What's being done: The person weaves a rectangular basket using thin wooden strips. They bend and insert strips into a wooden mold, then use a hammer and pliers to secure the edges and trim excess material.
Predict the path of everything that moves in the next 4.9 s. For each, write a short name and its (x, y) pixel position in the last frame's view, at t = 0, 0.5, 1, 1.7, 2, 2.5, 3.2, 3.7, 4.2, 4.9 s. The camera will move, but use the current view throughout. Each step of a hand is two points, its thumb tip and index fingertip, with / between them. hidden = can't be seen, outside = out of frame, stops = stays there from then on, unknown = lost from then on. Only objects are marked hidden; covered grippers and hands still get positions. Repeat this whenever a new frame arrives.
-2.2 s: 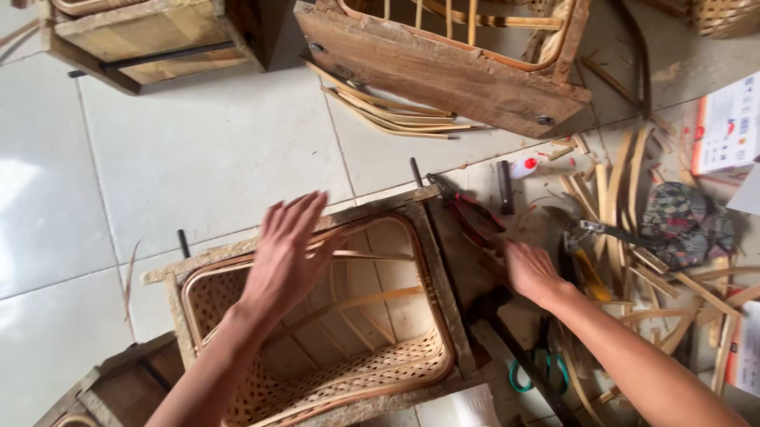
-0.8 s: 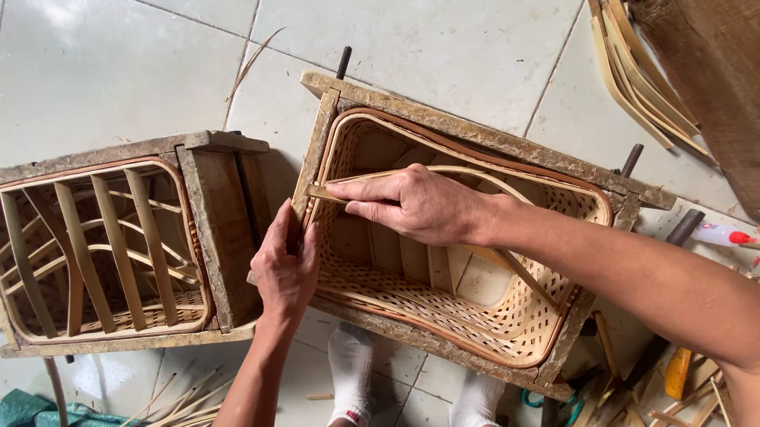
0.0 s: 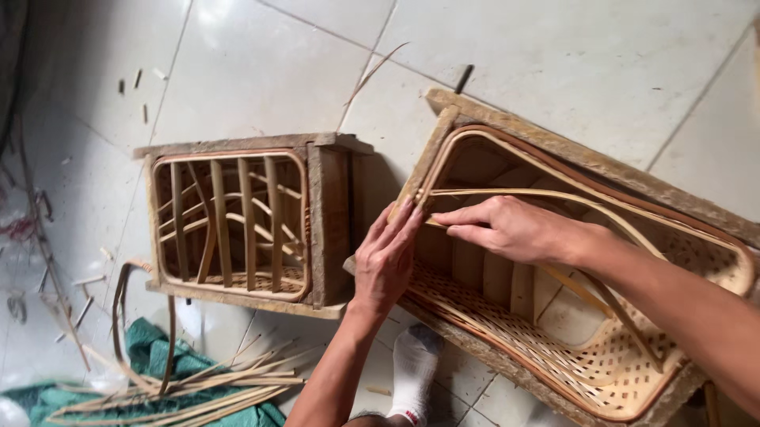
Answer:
curved bamboo strip: (588, 279) (583, 255) stops
curved bamboo strip: outside outside (718, 418) outside (607, 330) (527, 271) (526, 258) (532, 287) stops
left hand: (405, 237)/(418, 208) (407, 229)/(384, 187) (406, 235)/(385, 196) (404, 236)/(382, 202) (402, 236)/(385, 204) (402, 234)/(385, 203) (405, 241)/(419, 221) (399, 260)/(368, 214) (392, 291)/(358, 255) (496, 371)/(527, 328)
right hand: (457, 235)/(436, 220) outside outside outside (459, 237)/(444, 198) (448, 238)/(426, 211) (435, 253)/(421, 233) (588, 184)/(584, 159) outside outside

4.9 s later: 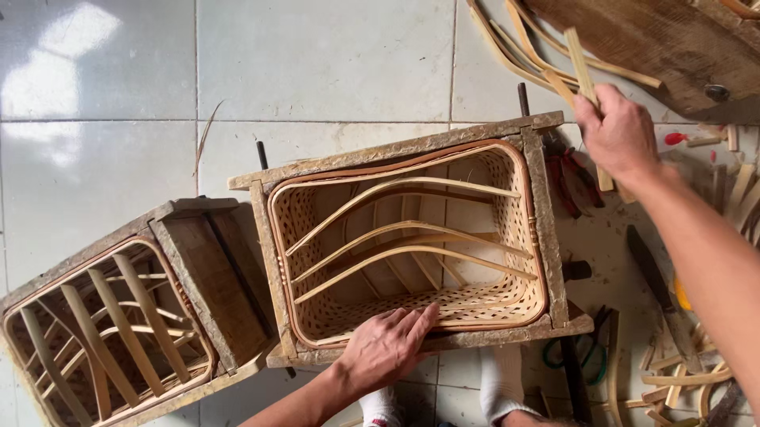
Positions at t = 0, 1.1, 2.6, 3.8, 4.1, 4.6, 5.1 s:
short bamboo strip: (588, 101) (523, 232) (513, 250) stops
thin bamboo strip: (558, 83) (566, 99) stops
dark-bladed knife: (660, 291) (660, 291) (660, 291) (700, 106) (653, 60) (514, 110) (596, 215)
left hand: (428, 349)/(431, 298) (424, 357)/(440, 324) (422, 178)/(403, 161) (440, 190)/(420, 170) (441, 191)/(420, 169) (436, 201)/(395, 167) (438, 183)/(402, 157)
right hand: (583, 99)/(593, 111) (526, 200)/(525, 167) (721, 231)/(726, 223) (567, 153)/(536, 143) (540, 134)/(531, 138) (534, 118)/(549, 127) (586, 234)/(589, 215)

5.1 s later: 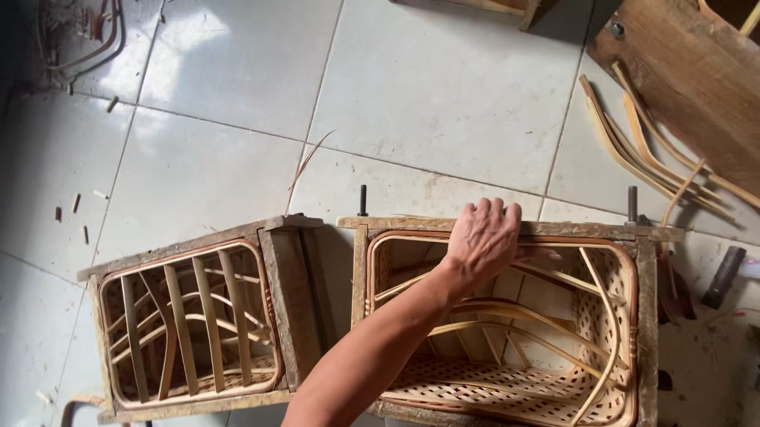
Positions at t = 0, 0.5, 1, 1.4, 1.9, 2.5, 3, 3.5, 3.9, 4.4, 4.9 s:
short bamboo strip: (629, 160) (629, 160) (629, 160) (631, 141) outside (566, 326) (569, 328) (557, 336) (566, 345) (562, 319) (562, 319)
thin bamboo strip: (680, 196) (680, 196) (680, 196) (680, 196) (680, 196) (680, 196) (680, 196) (680, 196) (680, 196) (679, 184) (539, 314)
dark-bladed knife: (709, 318) (739, 390) outside stops
left hand: (541, 247)/(506, 213) (497, 255)/(462, 214) (494, 260)/(462, 218) (507, 254)/(478, 227) (498, 304)/(523, 269) outside/(491, 395) outside/(494, 399) (516, 254)/(500, 213) (520, 253)/(503, 220) outside/(461, 375) (439, 425)/(451, 386)
right hand: (679, 333)/(684, 313) (724, 413)/(743, 381) (748, 323)/(759, 304) (595, 152)/(613, 143) (753, 90)/(755, 91) (578, 285)/(583, 253) (570, 289)/(576, 258) (545, 288)/(545, 261) (543, 298)/(552, 258) (671, 185)/(677, 192) (549, 285)/(555, 248)

